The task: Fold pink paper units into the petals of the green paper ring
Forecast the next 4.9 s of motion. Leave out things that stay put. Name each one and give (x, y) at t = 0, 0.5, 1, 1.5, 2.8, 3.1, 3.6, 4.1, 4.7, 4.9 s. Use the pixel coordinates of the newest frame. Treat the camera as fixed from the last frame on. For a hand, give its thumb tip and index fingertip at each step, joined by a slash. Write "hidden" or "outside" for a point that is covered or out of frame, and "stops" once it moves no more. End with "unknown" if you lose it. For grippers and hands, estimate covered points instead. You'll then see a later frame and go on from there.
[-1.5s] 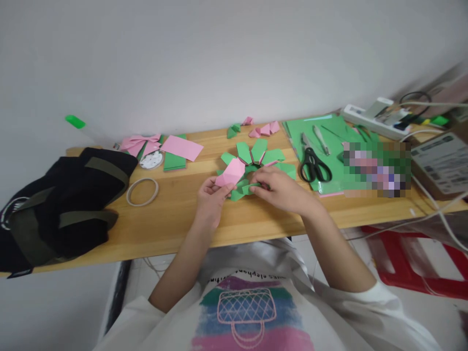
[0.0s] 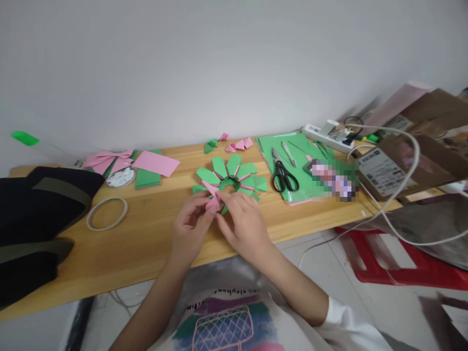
folded pink paper unit: (213, 198) (221, 192) (213, 170) (213, 169) (205, 212) (210, 222) (208, 218) (214, 218) (213, 245) (215, 242)
left hand: (216, 207)/(215, 203) (219, 212)/(224, 200) (212, 168)/(209, 175) (208, 166)/(210, 172) (202, 212)/(201, 196) (207, 223)/(214, 218) (210, 224)/(213, 212) (219, 236)/(213, 212) (214, 234)/(214, 224) (215, 235)/(215, 228)
right hand: (218, 212)/(213, 195) (232, 207)/(223, 198) (222, 173)/(216, 178) (223, 168)/(217, 167) (221, 218)/(216, 195) (221, 224)/(218, 205) (217, 227)/(219, 198) (220, 222)/(214, 208) (215, 234)/(213, 222) (219, 231)/(217, 218)

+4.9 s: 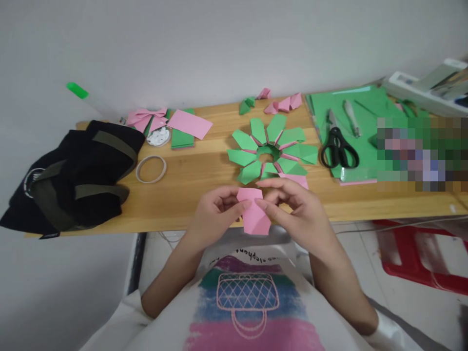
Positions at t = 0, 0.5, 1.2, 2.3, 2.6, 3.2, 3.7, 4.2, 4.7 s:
folded pink paper unit: (254, 211) (246, 195) (239, 177) (250, 171) stops
left hand: (255, 204)/(252, 197) (248, 189)/(243, 186) (244, 170)/(240, 168) (251, 164)/(250, 161) (253, 163)/(252, 161) (253, 165)/(250, 162) (249, 165)/(250, 163) stops
right hand: (260, 200)/(257, 186) (284, 185)/(281, 176) (270, 171)/(266, 173) (271, 165)/(270, 174) (270, 165)/(268, 174) (270, 166)/(268, 175) stops

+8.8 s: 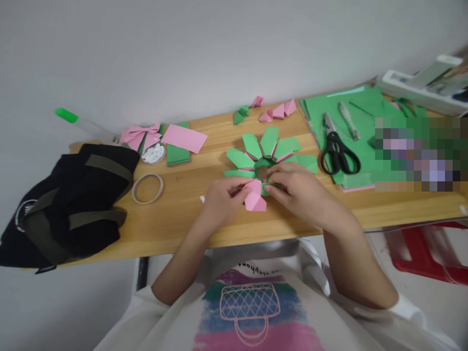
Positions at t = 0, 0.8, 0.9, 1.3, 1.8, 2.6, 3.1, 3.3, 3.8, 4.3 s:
folded pink paper unit: (254, 196) (255, 195) (255, 196) (256, 196) (255, 197) (259, 196) (258, 194) (258, 194) (258, 194) (241, 190)
left hand: (251, 188)/(258, 183) (251, 189)/(257, 182) (251, 188)/(258, 181) (252, 187)/(260, 181) (253, 188)/(262, 183) (256, 187)/(264, 181) (256, 184)/(264, 180) (256, 184)/(264, 179) (257, 185)/(264, 180) (242, 183)/(243, 179)
right hand: (264, 187)/(265, 192) (272, 185)/(266, 192) (272, 185)/(265, 191) (268, 187)/(266, 193) (265, 186)/(266, 193) (275, 183)/(273, 192) stops

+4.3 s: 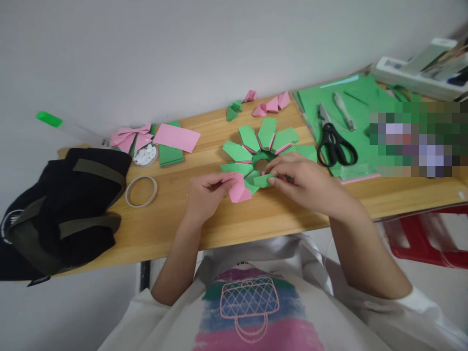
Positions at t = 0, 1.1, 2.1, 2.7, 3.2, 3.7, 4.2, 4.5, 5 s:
folded pink paper unit: (237, 187) (249, 193) (253, 210) (252, 220) (258, 216) (261, 215) (260, 212) stops
left hand: (238, 180)/(239, 176) (253, 186)/(252, 186) (254, 201)/(259, 203) (251, 211)/(258, 207) (254, 210)/(260, 202) (259, 211)/(264, 202) (261, 208)/(264, 205) (260, 208)/(262, 208) (261, 207)/(261, 211)
right hand: (269, 178)/(265, 184) (272, 180)/(265, 182) (276, 190)/(274, 192) (287, 219)/(288, 210) (293, 202)/(283, 216) (282, 204)/(287, 206) (278, 205)/(282, 209) stops

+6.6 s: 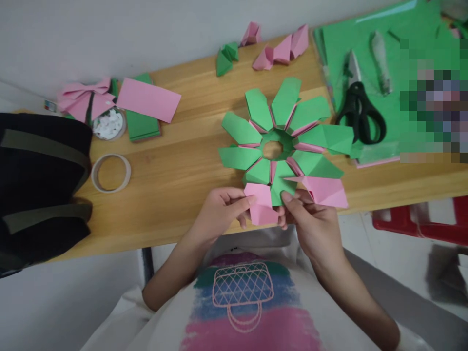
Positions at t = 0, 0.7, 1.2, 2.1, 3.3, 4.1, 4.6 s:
folded pink paper unit: (260, 204) (266, 207) (269, 208) (274, 209) (325, 219) (336, 219) (337, 220)
green paper petal ring: (276, 145) (281, 145) (283, 147) hidden (301, 157) (305, 158) (305, 158)
left hand: (266, 199)/(256, 213) (268, 204)/(256, 219) (273, 204)/(266, 219) (253, 189)/(251, 204) (301, 209)/(290, 200) (301, 210)/(292, 199) (300, 210)/(294, 199)
right hand: (282, 194)/(282, 208) (280, 195)/(285, 214) (279, 196)/(288, 219) unknown

